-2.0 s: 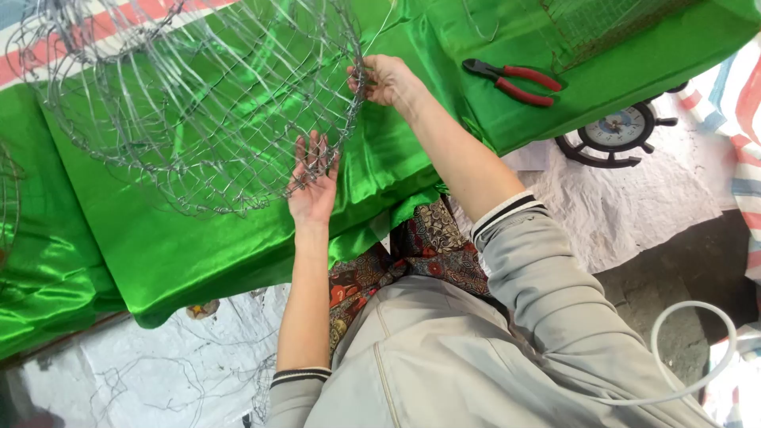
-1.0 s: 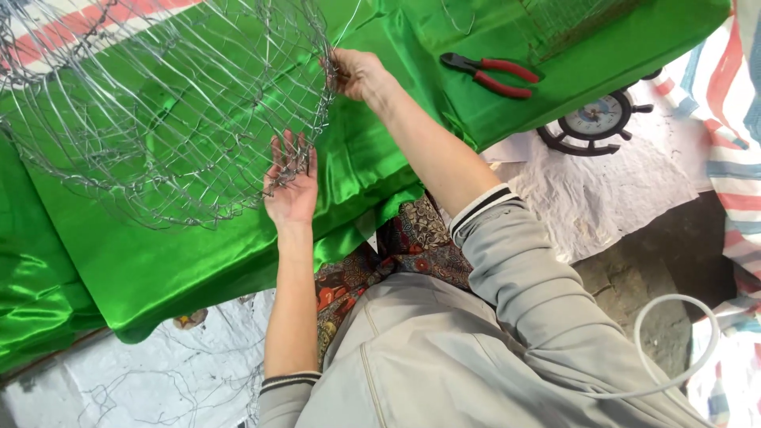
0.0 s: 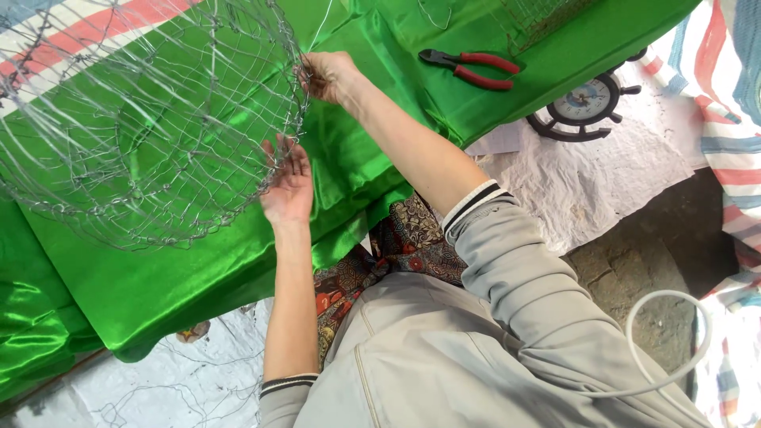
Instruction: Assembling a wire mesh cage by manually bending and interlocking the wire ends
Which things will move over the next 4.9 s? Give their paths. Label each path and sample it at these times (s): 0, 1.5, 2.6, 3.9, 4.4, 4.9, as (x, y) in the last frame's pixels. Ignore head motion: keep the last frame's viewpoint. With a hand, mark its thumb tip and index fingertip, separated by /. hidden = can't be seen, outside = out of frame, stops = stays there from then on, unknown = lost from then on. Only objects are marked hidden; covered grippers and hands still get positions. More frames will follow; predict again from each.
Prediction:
round silver wire mesh cage: (140, 105) (164, 109) (141, 108) (157, 126) (169, 122) (173, 121)
left hand: (271, 168)/(265, 145) (305, 125)/(294, 106) (308, 127)/(298, 104) (311, 127)/(304, 103) stops
right hand: (302, 61)/(296, 65) (311, 65)/(309, 63) (317, 67)/(315, 53) (318, 63)/(309, 67) (320, 62)/(312, 60) (321, 60)/(317, 60)

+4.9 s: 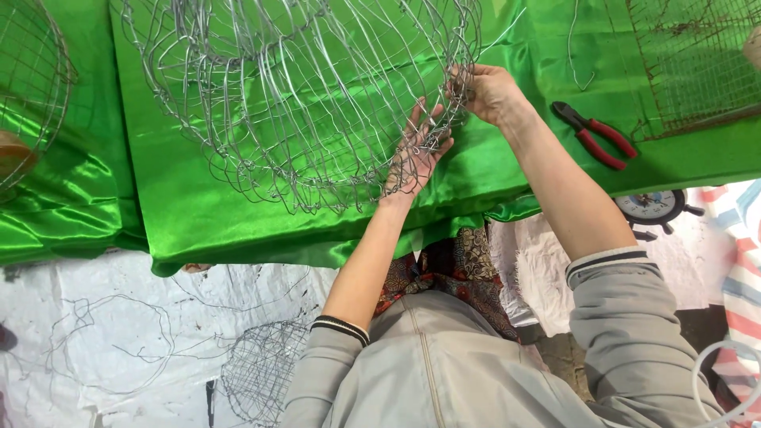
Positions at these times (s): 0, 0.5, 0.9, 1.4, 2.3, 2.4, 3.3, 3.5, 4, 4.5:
round silver wire mesh cage: (300, 69) (299, 67) (302, 68) (296, 66) (295, 66) (295, 65) (262, 73) (251, 67) (262, 63) (201, 35)
left hand: (427, 129)/(423, 99) (426, 129)/(423, 99) (423, 124)/(419, 98) (423, 128)/(420, 101) (428, 128)/(424, 100) (428, 128)/(425, 100) (428, 125)/(418, 93) (430, 119)/(418, 88) (424, 129)/(417, 98) (370, 103)/(365, 63)
right hand: (458, 72)/(454, 70) (458, 71)/(455, 68) (457, 69)/(455, 64) (457, 73)/(450, 72) (452, 67)/(448, 70) (451, 69)/(448, 69) (451, 53)/(445, 56) (445, 49)/(441, 52) (451, 61)/(460, 55) (400, 22)/(390, 14)

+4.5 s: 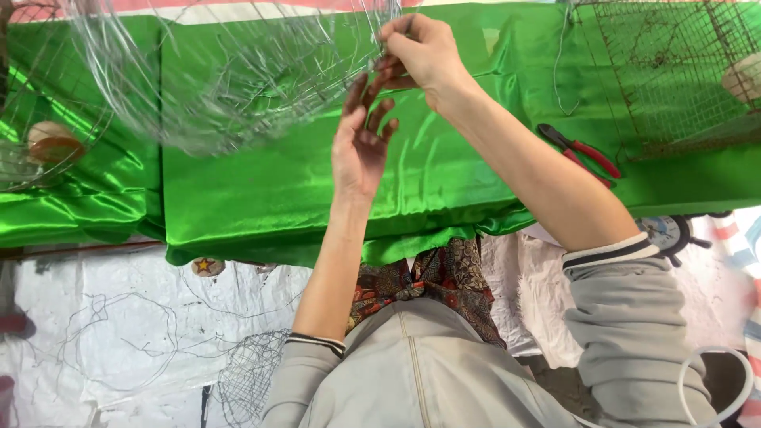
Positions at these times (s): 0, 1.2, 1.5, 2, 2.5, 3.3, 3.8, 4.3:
round silver wire mesh cage: (232, 48) (203, 34) (192, 34) (188, 32) (179, 25) (132, 35) (149, 43) (132, 37)
left hand: (364, 107)/(362, 76) (347, 60)/(345, 46) (335, 61)/(336, 56) (325, 70)/(317, 44) (349, 93)/(330, 61) (251, 25)/outside unknown
right hand: (390, 44)/(382, 37) (356, 32)/(347, 31) (347, 15)/(348, 45) (329, 12)/(341, 44) (317, 3)/(322, 40) outside/(298, 43) (273, 1)/(272, 42) outside/(282, 29)

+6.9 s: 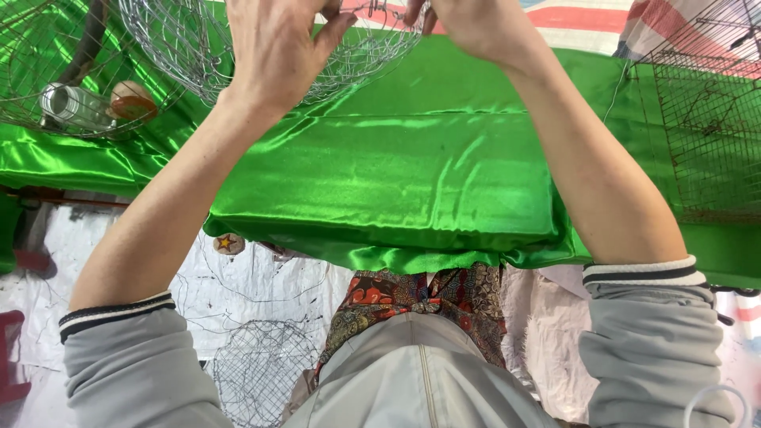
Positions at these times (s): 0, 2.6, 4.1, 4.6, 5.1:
left hand: (349, 17)/(329, 15) (371, 58)/(337, 42) (378, 29)/(338, 30) (389, 34)/(346, 33) (382, 17)/(344, 28)

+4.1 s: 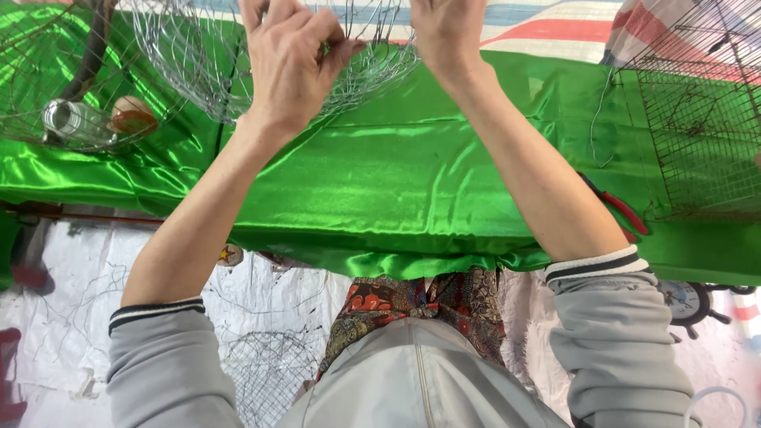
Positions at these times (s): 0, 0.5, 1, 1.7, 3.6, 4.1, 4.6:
round silver wire mesh cage: (274, 30) (277, 29) (262, 32) (268, 27) (262, 46) (263, 48) (285, 45)
left hand: (371, 42)/(333, 43) (381, 46)/(340, 46) (375, 30)/(339, 41) (364, 9)/(337, 32) unknown

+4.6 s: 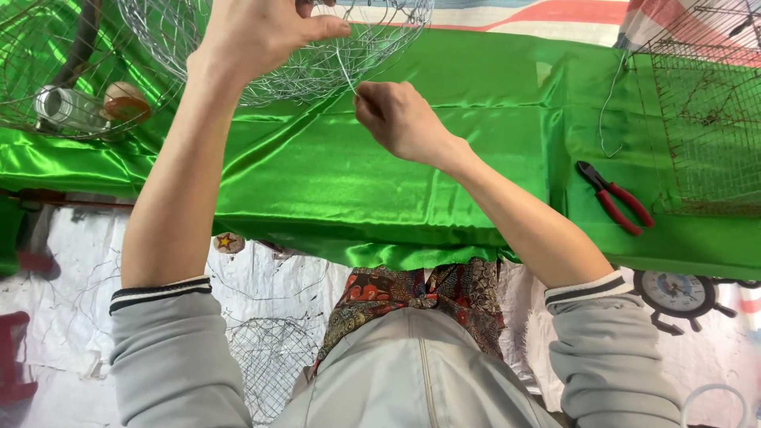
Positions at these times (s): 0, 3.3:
left hand: (346, 28)/(304, 18) (358, 6)/(325, 14)
right hand: (362, 102)/(377, 119) (372, 65)/(365, 66)

